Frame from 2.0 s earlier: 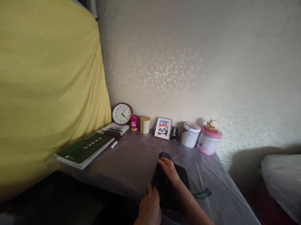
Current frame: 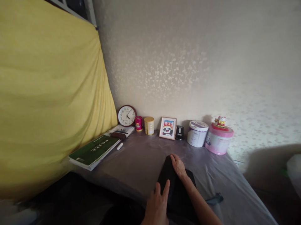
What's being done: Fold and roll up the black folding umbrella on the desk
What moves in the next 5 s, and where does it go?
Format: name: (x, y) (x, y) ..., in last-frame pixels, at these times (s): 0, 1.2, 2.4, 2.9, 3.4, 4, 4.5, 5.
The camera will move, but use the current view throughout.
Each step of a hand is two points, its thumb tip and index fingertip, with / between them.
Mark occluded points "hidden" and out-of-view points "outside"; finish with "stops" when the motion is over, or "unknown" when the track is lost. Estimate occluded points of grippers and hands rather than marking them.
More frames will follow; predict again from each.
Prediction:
black folding umbrella: (174, 186) (173, 185) (170, 185) (171, 186) (170, 185) (171, 185) (168, 185) (167, 184)
left hand: (157, 217)/(168, 180) (157, 217)/(166, 180) (152, 211)/(159, 178) (154, 209)/(158, 177) (153, 208)/(157, 177) (154, 212)/(156, 181) (154, 212)/(156, 184) (161, 211)/(165, 183)
right hand: (172, 155)/(169, 155) (169, 157)/(165, 156) (166, 155)/(162, 156) (190, 168)/(189, 170) (186, 173)/(188, 172) (177, 160)/(176, 163) (162, 160)/(161, 164) (159, 168)/(155, 168)

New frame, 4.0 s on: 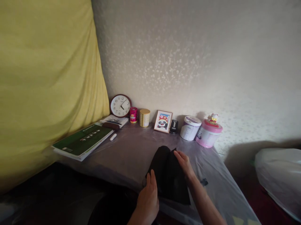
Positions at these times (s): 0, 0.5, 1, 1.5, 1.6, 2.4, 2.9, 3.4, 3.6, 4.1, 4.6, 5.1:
black folding umbrella: (167, 174) (164, 174) (164, 173) (166, 174) (166, 174) (167, 174) (165, 173) (166, 173) (166, 173) (162, 173) stops
left hand: (150, 198)/(153, 171) (150, 198)/(153, 174) (157, 197)/(161, 172) (153, 202)/(158, 172) (153, 203)/(158, 172) (148, 199)/(158, 171) (149, 200)/(158, 171) (149, 201)/(158, 171) (150, 201)/(158, 171) (150, 200)/(155, 175) (155, 196)/(159, 175) (149, 197)/(156, 173)
right hand: (174, 151)/(172, 155) (159, 152)/(157, 155) (156, 159)/(152, 159) (160, 147)/(157, 148) (163, 145)/(159, 146) (184, 159)/(181, 159) (179, 167)/(179, 166) (180, 168)/(179, 168) (178, 160)/(175, 162) (160, 153)/(159, 151) (154, 159)/(151, 160) (157, 158)/(153, 158)

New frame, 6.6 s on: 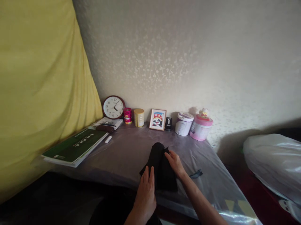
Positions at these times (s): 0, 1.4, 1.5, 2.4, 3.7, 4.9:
left hand: (147, 193)/(153, 168) (146, 193)/(151, 169) (146, 193)/(151, 169) (147, 191)/(151, 168) (148, 189)/(147, 166) (148, 187)/(150, 168)
right hand: (165, 153)/(164, 153) (152, 158)/(148, 158) (153, 154)/(149, 154) unknown

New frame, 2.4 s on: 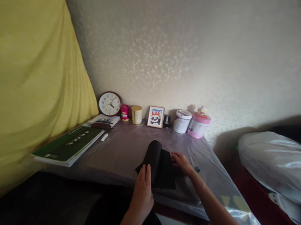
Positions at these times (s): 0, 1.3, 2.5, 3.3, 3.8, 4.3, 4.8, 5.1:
black folding umbrella: (157, 165) (153, 165) (154, 164) (155, 164) (154, 164) (154, 163) (152, 164) (151, 163)
left hand: (145, 190)/(149, 166) (146, 187)/(145, 164) (146, 185)/(148, 167) (146, 185)/(147, 167) (146, 185)/(147, 167) (146, 185)/(147, 167) (143, 182)/(142, 167) (143, 182)/(140, 164)

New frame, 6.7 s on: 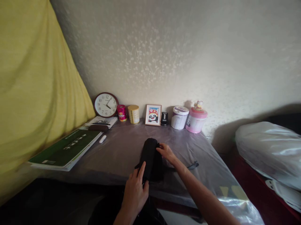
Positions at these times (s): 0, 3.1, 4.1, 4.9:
black folding umbrella: (151, 161) (145, 141) (136, 141) (135, 143)
left hand: (144, 180)/(145, 162) (148, 169)/(148, 153) (136, 163)/(135, 148) (136, 165)/(135, 148)
right hand: (158, 149)/(157, 146) (144, 134)/(148, 133) (134, 132)/(137, 132) (133, 133)/(137, 132)

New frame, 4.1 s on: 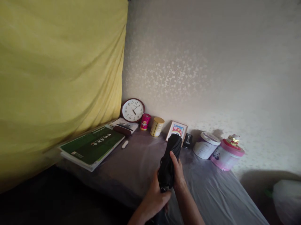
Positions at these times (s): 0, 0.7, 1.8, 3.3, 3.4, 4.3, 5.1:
black folding umbrella: (169, 164) (168, 166) (167, 177) (161, 175) (161, 176) stops
left hand: (170, 194)/(164, 171) (169, 197)/(165, 172) (171, 199)/(165, 172) (154, 195)/(160, 170) (153, 196)/(160, 172) (153, 200)/(158, 175) (149, 203)/(156, 175)

